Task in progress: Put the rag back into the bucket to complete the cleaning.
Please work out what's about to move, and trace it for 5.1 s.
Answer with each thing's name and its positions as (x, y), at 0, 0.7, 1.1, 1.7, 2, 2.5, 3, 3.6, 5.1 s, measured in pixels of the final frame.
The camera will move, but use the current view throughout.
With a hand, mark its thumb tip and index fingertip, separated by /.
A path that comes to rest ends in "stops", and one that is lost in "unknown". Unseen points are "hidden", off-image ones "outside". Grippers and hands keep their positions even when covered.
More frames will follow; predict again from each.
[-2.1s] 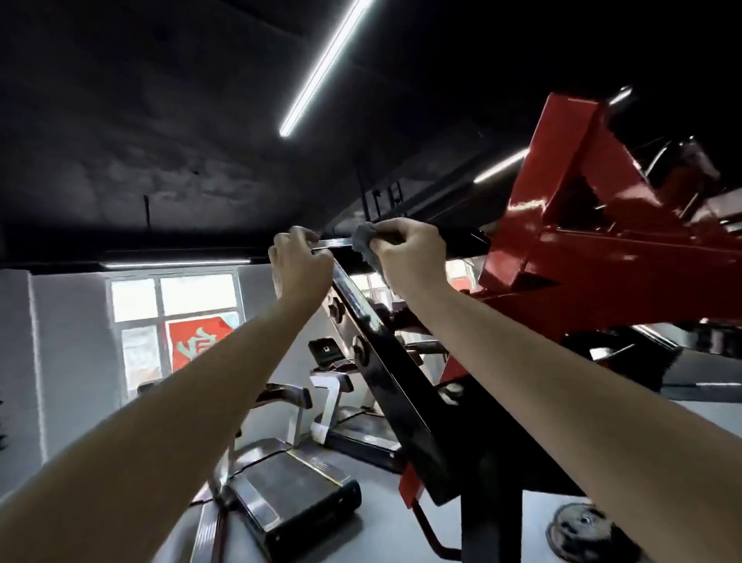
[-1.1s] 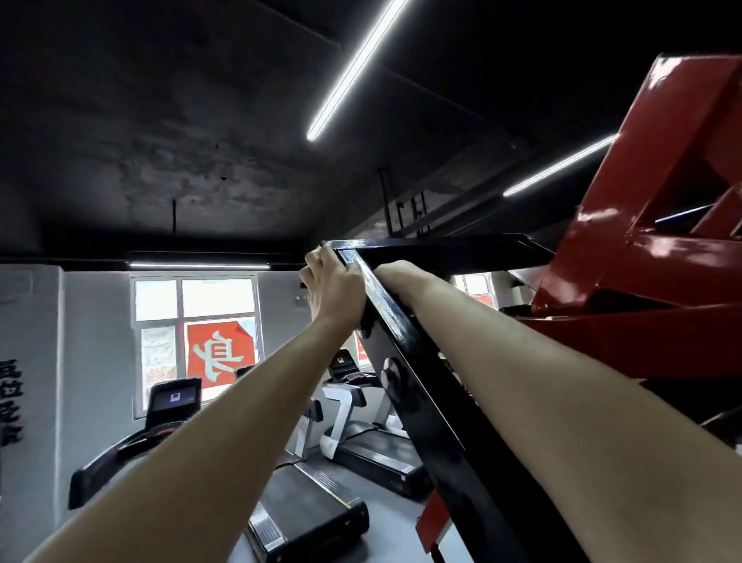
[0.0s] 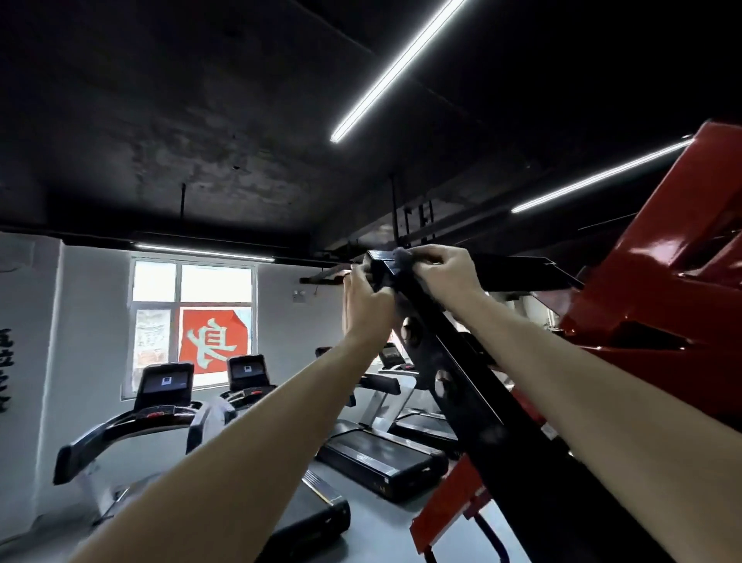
dark gray cleaning rag: (401, 259) (351, 282) (343, 273) outside outside outside outside outside (677, 277)
left hand: (392, 292)/(384, 274) (350, 334)/(356, 305) (326, 328)/(332, 306) (735, 283)/(727, 281) outside/(736, 268) outside/(734, 271) outside/(728, 273) (696, 298)/(673, 261) (662, 295)/(640, 266)
right hand: (413, 259)/(406, 255) (364, 279)/(360, 279) (356, 286)/(352, 283) outside outside outside outside outside (679, 262)/(683, 265)

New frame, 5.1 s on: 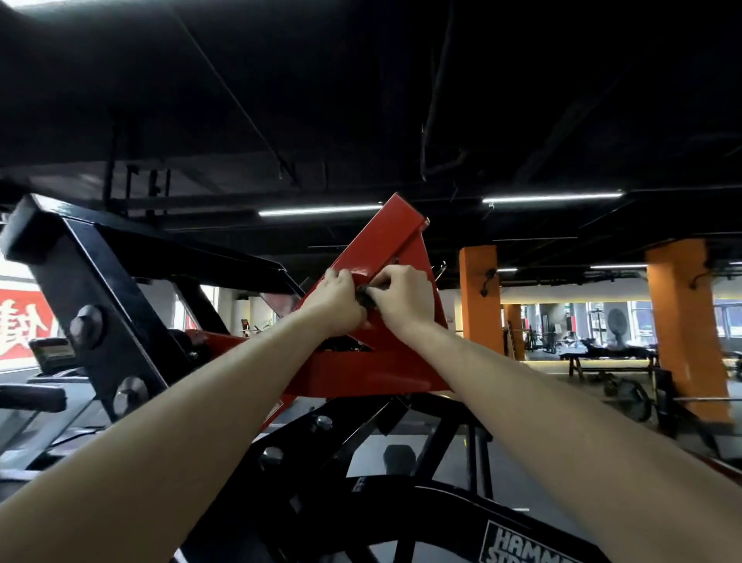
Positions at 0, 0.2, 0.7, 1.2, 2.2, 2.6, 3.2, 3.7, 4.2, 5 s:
dark gray cleaning rag: (366, 297) (416, 262) (424, 238) (415, 246) (437, 255) (440, 246) hidden hidden (349, 261) (709, 476)
left hand: (356, 309)/(347, 285) (373, 286)/(375, 240) (387, 283)/(380, 225) (387, 288)/(381, 227) (408, 287)/(405, 217) (370, 278)/(387, 235) unknown
right hand: (369, 286)/(371, 289) (415, 257)/(413, 257) (419, 234)/(425, 233) (411, 242)/(413, 240) (439, 251)/(426, 251) (440, 240)/(439, 235) unknown

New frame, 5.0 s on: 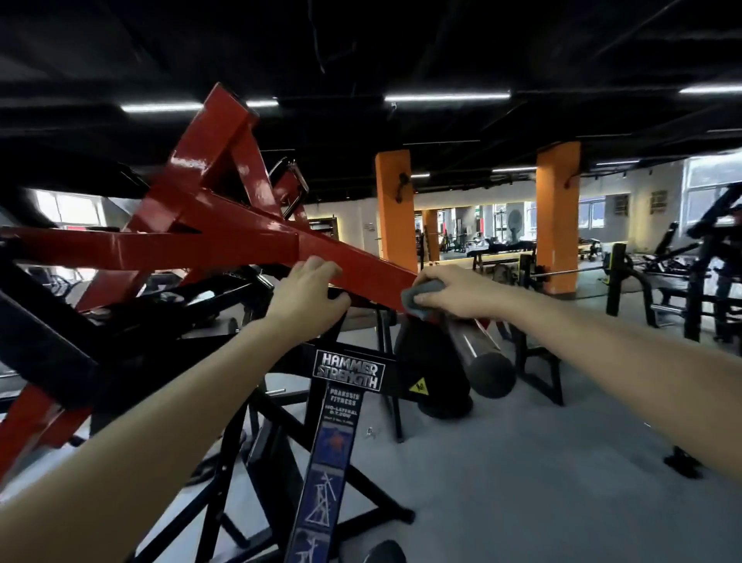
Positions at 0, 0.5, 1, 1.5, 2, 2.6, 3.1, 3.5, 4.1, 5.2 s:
dark gray cleaning rag: (420, 297) (496, 317) (510, 288) (464, 286) (475, 284) (379, 258) (302, 215) (261, 200) (277, 216) (254, 283)
right hand: (414, 298)/(414, 293) (496, 318)/(490, 313) (512, 291)/(505, 280) (465, 285)/(461, 284) (477, 285)/(476, 279) (377, 258)/(379, 255) (305, 216)/(299, 209) (265, 203)/(257, 200) (279, 213)/(276, 218) (263, 271)/(256, 266)

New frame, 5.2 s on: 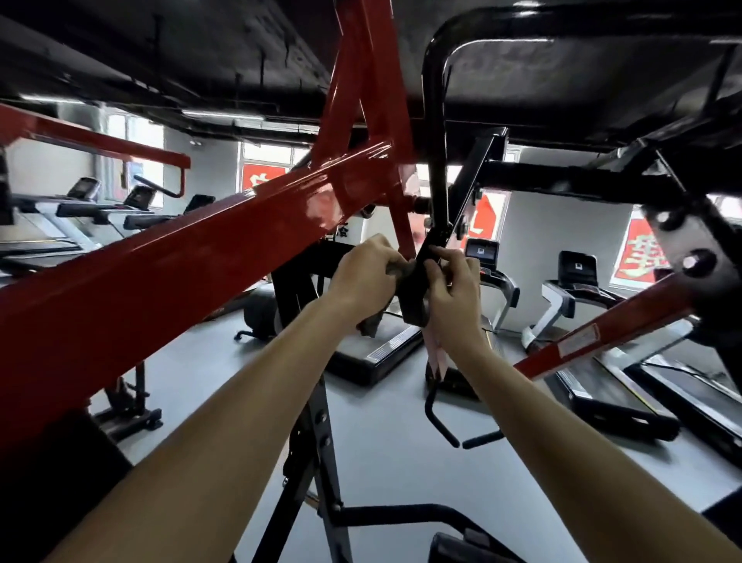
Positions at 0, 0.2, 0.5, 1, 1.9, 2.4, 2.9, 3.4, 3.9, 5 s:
dark gray cleaning rag: (399, 272) (401, 270) (399, 275) (395, 330) (400, 298) (525, 190) (500, 126) (464, 136) (466, 147) (479, 140)
left hand: (403, 264)/(407, 264) (401, 263)/(410, 269) (399, 270)/(410, 274) (368, 316)/(381, 306) (398, 280)/(406, 271) (539, 185)/(544, 173) (494, 110)/(494, 104) (467, 132)/(449, 132) (462, 148)/(461, 151) (472, 129)/(481, 128)
right hand: (431, 264)/(428, 251) (431, 265)/(427, 252) (432, 264)/(429, 250) (429, 260)/(426, 246) (428, 266)/(420, 259) (550, 174)/(520, 181) (553, 97)/(526, 133) (525, 129)/(511, 149) (519, 125)/(508, 149) (514, 135)/(505, 150)

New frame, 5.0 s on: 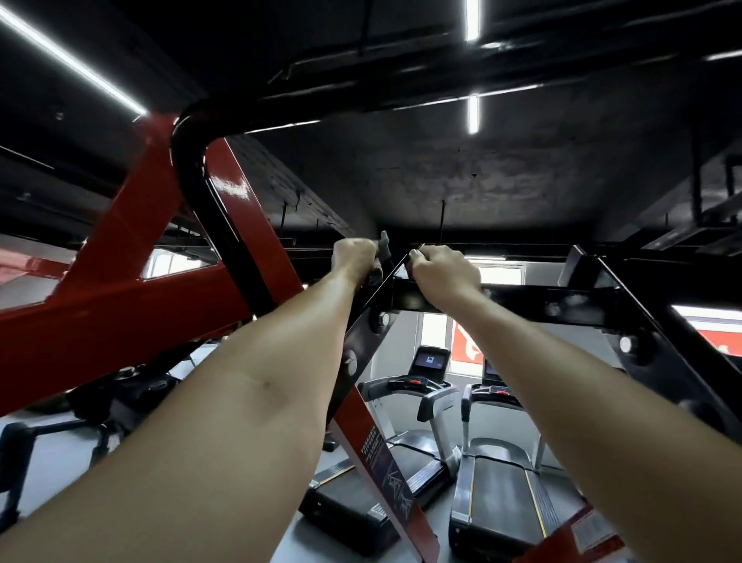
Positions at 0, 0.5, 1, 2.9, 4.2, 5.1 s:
dark gray cleaning rag: (380, 258) (413, 264) (415, 263) hidden hidden hidden
left hand: (373, 247)/(377, 245) (386, 254)/(394, 259) (380, 270)/(386, 267) unknown
right hand: (418, 250)/(417, 267) (430, 250)/(425, 245) (427, 264)/(433, 262) unknown

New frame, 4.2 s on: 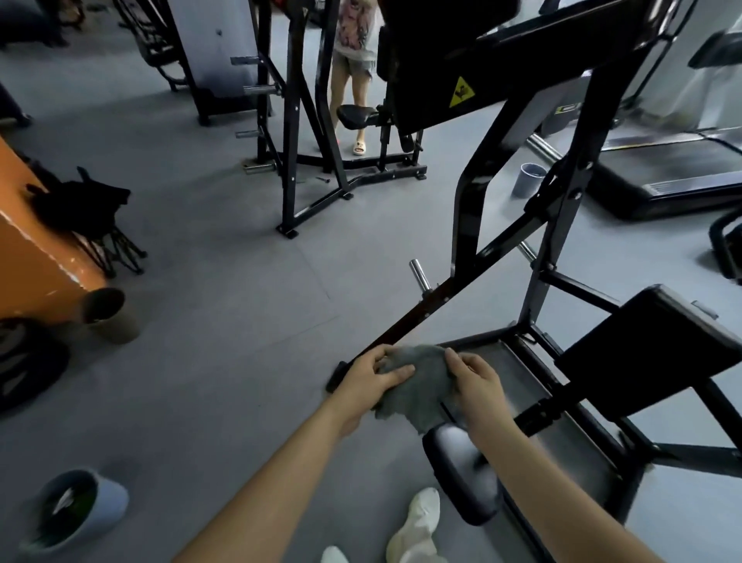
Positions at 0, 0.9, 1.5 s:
dark gray cleaning rag: (417, 384) (246, 370) (45, 432)
left hand: (413, 365)/(408, 355) (234, 364)/(230, 362) outside
right hand: (445, 350)/(442, 363) (246, 355)/(255, 348) (28, 415)/(43, 408)

